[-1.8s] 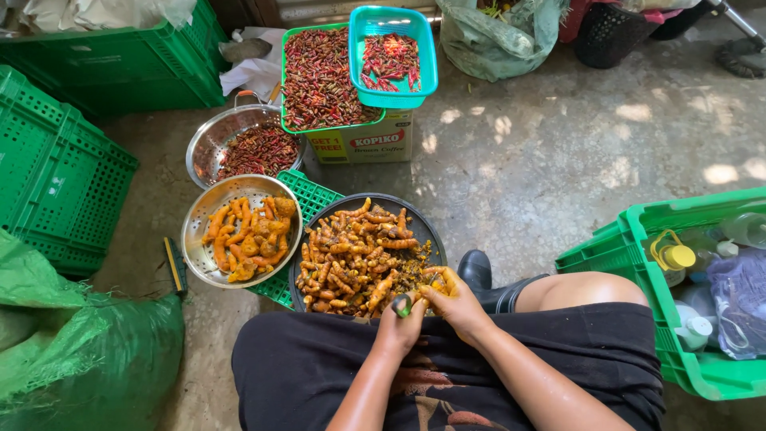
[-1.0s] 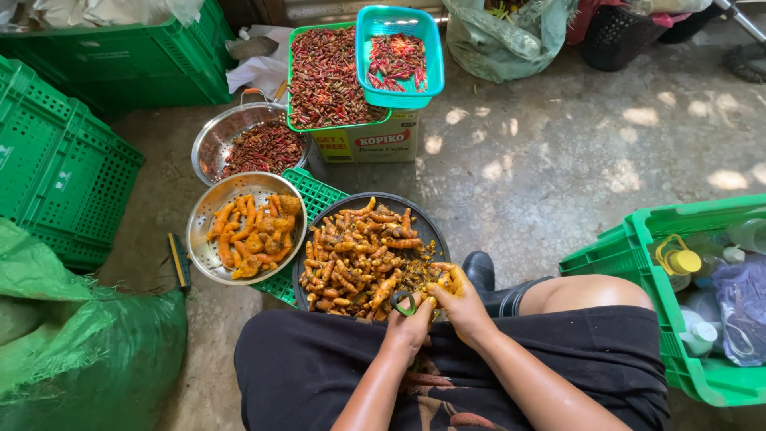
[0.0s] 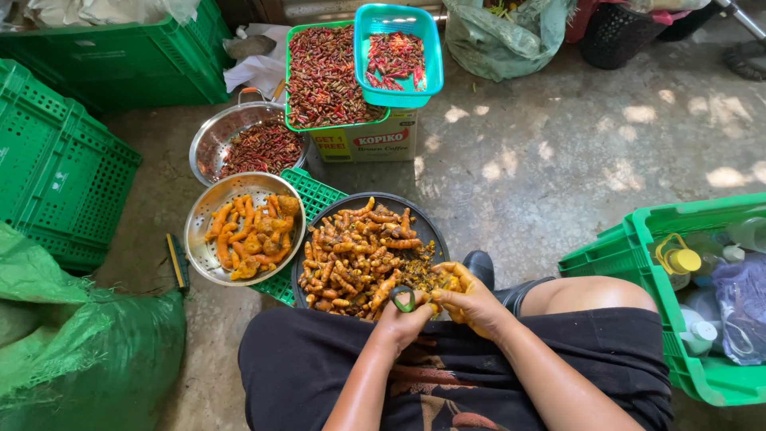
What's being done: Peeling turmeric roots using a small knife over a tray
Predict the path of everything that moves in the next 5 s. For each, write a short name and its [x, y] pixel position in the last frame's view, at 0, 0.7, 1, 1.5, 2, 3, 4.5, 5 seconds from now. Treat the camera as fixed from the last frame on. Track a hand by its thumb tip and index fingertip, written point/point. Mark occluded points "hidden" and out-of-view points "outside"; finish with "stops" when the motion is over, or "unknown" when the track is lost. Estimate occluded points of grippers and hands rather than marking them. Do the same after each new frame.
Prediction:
green and black handled scissors: [407, 300] [423, 309] [390, 295] [407, 299] [414, 306] [393, 303] [374, 297] [381, 298]
turmeric root: [444, 285] [442, 290] [443, 291] [443, 291] [442, 290] [441, 289] [434, 273] [435, 277]
left hand: [432, 305]/[434, 305] [426, 300]/[429, 307] [409, 293]/[411, 298] [424, 306]/[415, 316] [420, 307]/[419, 319] [425, 300]/[431, 318] [412, 292]/[422, 309] [412, 291]/[419, 306]
right hand: [433, 290]/[436, 268] [424, 290]/[430, 281] [439, 274]/[443, 280] [422, 300]/[423, 267] [422, 295]/[424, 281] [428, 294]/[426, 286] [442, 267]/[427, 266] [427, 281]/[421, 272]

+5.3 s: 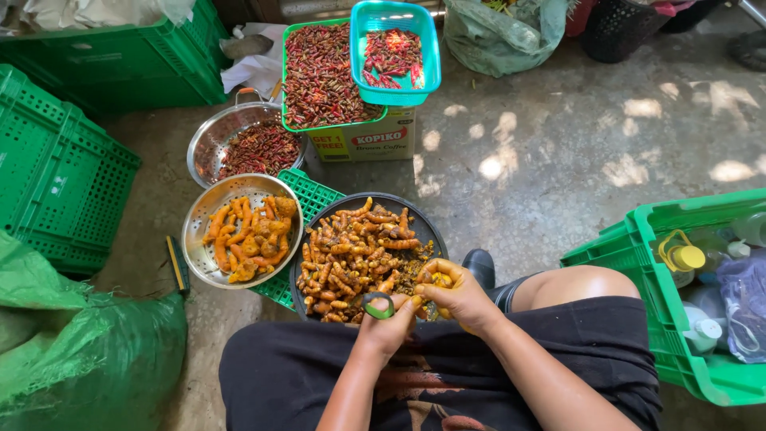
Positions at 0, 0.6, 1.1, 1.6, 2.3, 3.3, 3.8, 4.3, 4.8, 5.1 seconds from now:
green and black handled scissors: [384, 305] [389, 305] [407, 311] [382, 303] [394, 312] [373, 306] [381, 310] stops
left hand: [417, 298]/[420, 313] [416, 295]/[411, 315] [415, 296]/[411, 306] [416, 297]/[419, 311] [422, 313]/[422, 331] [400, 296]/[394, 314] [413, 301]/[405, 320] [417, 304]/[421, 320] [411, 297]/[413, 311] [419, 304]/[421, 322]
right hand: [417, 285]/[428, 279] [422, 288]/[421, 263] [423, 276]/[425, 263] [457, 253]/[445, 284] [446, 255]/[433, 298] [438, 268]/[425, 265] [425, 296]/[419, 275] [418, 299]/[419, 292] [421, 290]/[418, 273] [420, 297]/[417, 278]

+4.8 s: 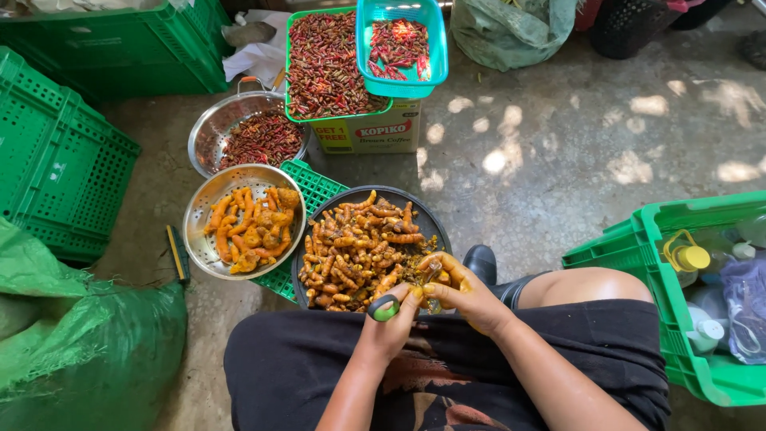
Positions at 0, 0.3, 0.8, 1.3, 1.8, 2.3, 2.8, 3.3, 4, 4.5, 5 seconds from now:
green and black handled scissors: [389, 305] [390, 306] [389, 304] [412, 311] [392, 306] [415, 317] [414, 312] [409, 311] [389, 302] [415, 319] [415, 315]
left hand: [415, 292]/[417, 306] [423, 299]/[424, 317] [419, 299]/[416, 316] [414, 295]/[411, 300] [420, 295]/[415, 312] [419, 297]/[413, 308] [420, 295]/[416, 305] [412, 308]/[428, 290] [424, 302]/[424, 314] [413, 306]/[423, 268] [424, 292]/[428, 261]
right hand: [426, 285]/[423, 268] [425, 292]/[422, 273] [422, 292]/[421, 285] [425, 279]/[421, 262] [425, 289]/[422, 264] [422, 282]/[421, 274] [425, 272]/[428, 266] [430, 299]/[426, 294] [430, 297]/[417, 274] [425, 282]/[422, 266] [428, 272]/[429, 263]

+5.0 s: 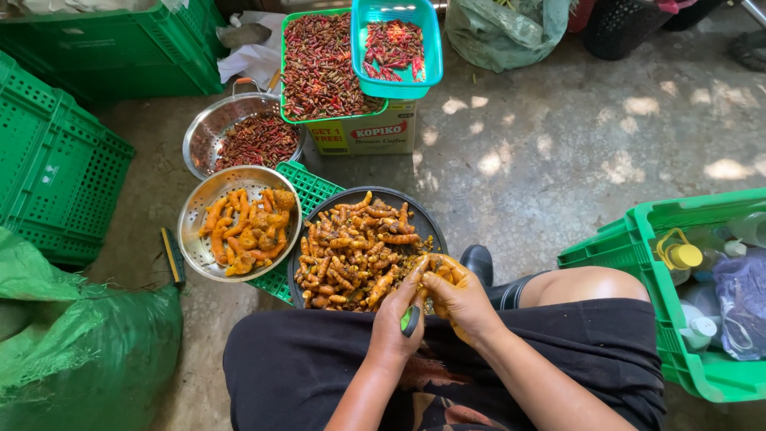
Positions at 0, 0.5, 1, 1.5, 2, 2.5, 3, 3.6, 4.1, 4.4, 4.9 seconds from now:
green and black handled scissors: [410, 316] [396, 306] [389, 309] [403, 320] [407, 320] [404, 318] [392, 306] [380, 305] [391, 311] [389, 309] [372, 306]
left hand: [420, 293]/[423, 262] [419, 283]/[422, 259] [414, 301]/[419, 302] [411, 300]/[408, 311] [416, 295]/[423, 289] [413, 299]/[414, 300] [409, 287]/[410, 295] [408, 292]/[411, 304] [410, 296]/[411, 300] [414, 296]/[416, 306] [410, 295]/[419, 308]
right hand: [423, 273]/[424, 264] [428, 273]/[424, 254] [424, 292]/[418, 255] [416, 286]/[418, 273] [420, 276]/[422, 262] [415, 281]/[414, 270] [421, 270]/[423, 264] [438, 289]/[432, 262] [427, 285]/[415, 264] [424, 280]/[419, 265] [427, 288]/[414, 266]

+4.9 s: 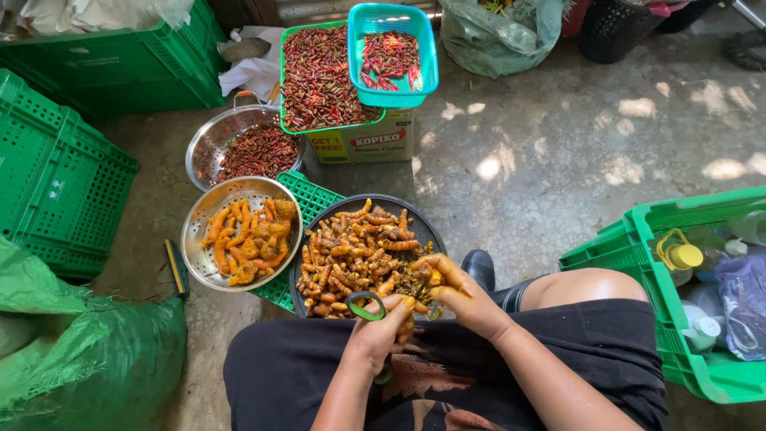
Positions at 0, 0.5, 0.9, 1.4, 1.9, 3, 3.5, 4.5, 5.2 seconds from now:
green and black handled scissors: [373, 311] [386, 303] [382, 305] [382, 308] [381, 307] [380, 306] [383, 306] [383, 303] [388, 300]
left hand: [410, 299]/[420, 312] [401, 302]/[409, 282] [411, 303]/[418, 284] [409, 302]/[416, 281] [410, 305]/[416, 281] [405, 305]/[416, 282] [412, 306]/[422, 290] [409, 306]/[411, 278] [421, 297]/[404, 275]
right hand: [427, 292]/[414, 270] [428, 285]/[417, 265] [425, 287]/[420, 270] [421, 285]/[420, 276] [422, 289]/[416, 274] [422, 291]/[421, 269] [416, 295]/[419, 288] [423, 295]/[413, 278] [416, 291]/[413, 279]

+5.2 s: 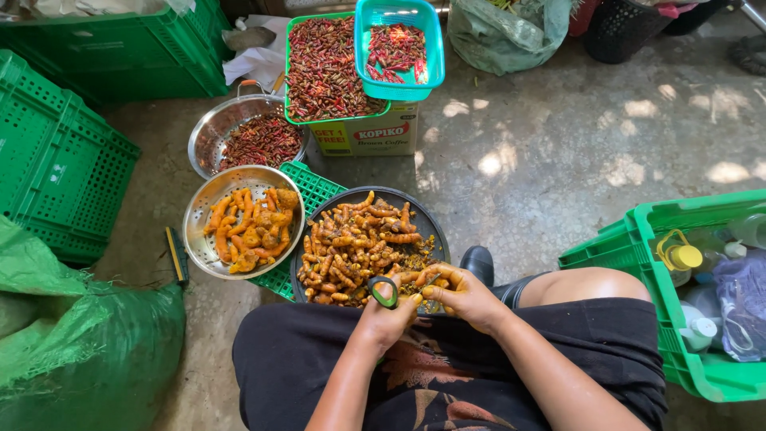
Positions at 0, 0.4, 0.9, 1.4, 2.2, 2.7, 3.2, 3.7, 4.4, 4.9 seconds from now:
turmeric root: [431, 279] [430, 278] [431, 282] [424, 281] [431, 290] [426, 288] [433, 296] stops
left hand: [422, 292]/[406, 270] [419, 279]/[409, 264] [426, 295]/[421, 276] [410, 284]/[403, 270] [421, 288]/[412, 264] [414, 285]/[412, 268] [415, 288]/[415, 276] [419, 289]/[415, 274] [416, 292]/[414, 274] [411, 289]/[419, 279]
right hand: [417, 285]/[415, 273] [417, 277]/[420, 273] [414, 286]/[418, 280] [422, 282]/[428, 277] [436, 273]/[422, 272] [432, 271]/[424, 276] [428, 270]/[426, 287] [435, 269]/[429, 296] [441, 266]/[430, 293] [438, 268]/[425, 298]

